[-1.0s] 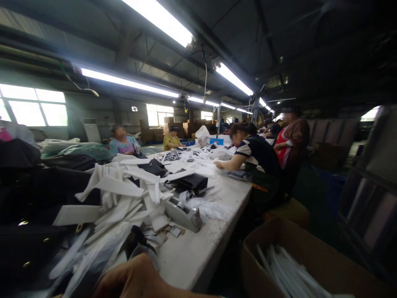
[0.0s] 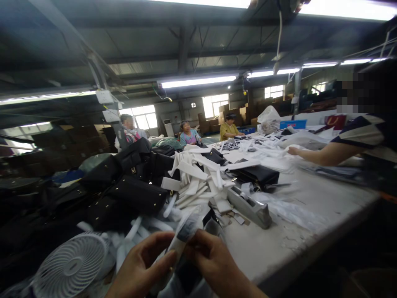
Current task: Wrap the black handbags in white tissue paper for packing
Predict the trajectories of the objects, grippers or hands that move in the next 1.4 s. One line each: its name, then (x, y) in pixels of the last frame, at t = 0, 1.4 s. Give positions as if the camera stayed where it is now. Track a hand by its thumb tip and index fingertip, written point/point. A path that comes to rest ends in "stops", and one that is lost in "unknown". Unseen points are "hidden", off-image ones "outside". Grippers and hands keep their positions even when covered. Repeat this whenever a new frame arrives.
right hand: (183, 250)/(176, 245) (173, 244)/(173, 243)

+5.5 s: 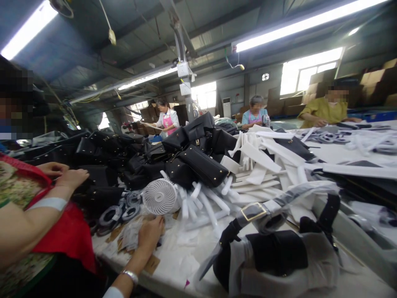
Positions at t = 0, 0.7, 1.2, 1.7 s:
brown hang tag with clear packet: (138, 236) (138, 237) (192, 254) outside
left hand: (164, 222)/(159, 220) (162, 218)/(162, 218) (178, 217)/(179, 216) (211, 250)/(211, 233)

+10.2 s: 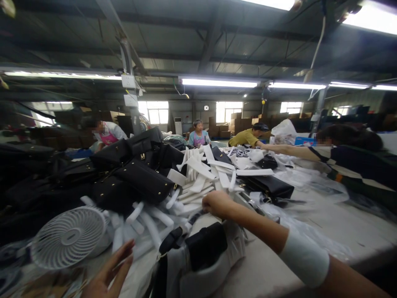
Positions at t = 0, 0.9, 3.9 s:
black handbag with white-wrapped strap: (203, 252) (214, 251) (321, 195)
left hand: (134, 246)/(135, 235) (203, 204)/(204, 193) (299, 161)/(295, 162)
right hand: (207, 210)/(205, 212) (234, 181)/(229, 177) (306, 153)/(304, 149)

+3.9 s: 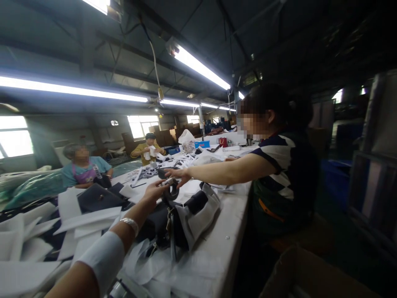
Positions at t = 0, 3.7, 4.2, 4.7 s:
black handbag with white-wrapped strap: (194, 211) hidden (10, 212) (95, 226)
brown hang tag with clear packet: hidden hidden (43, 244) (94, 295)

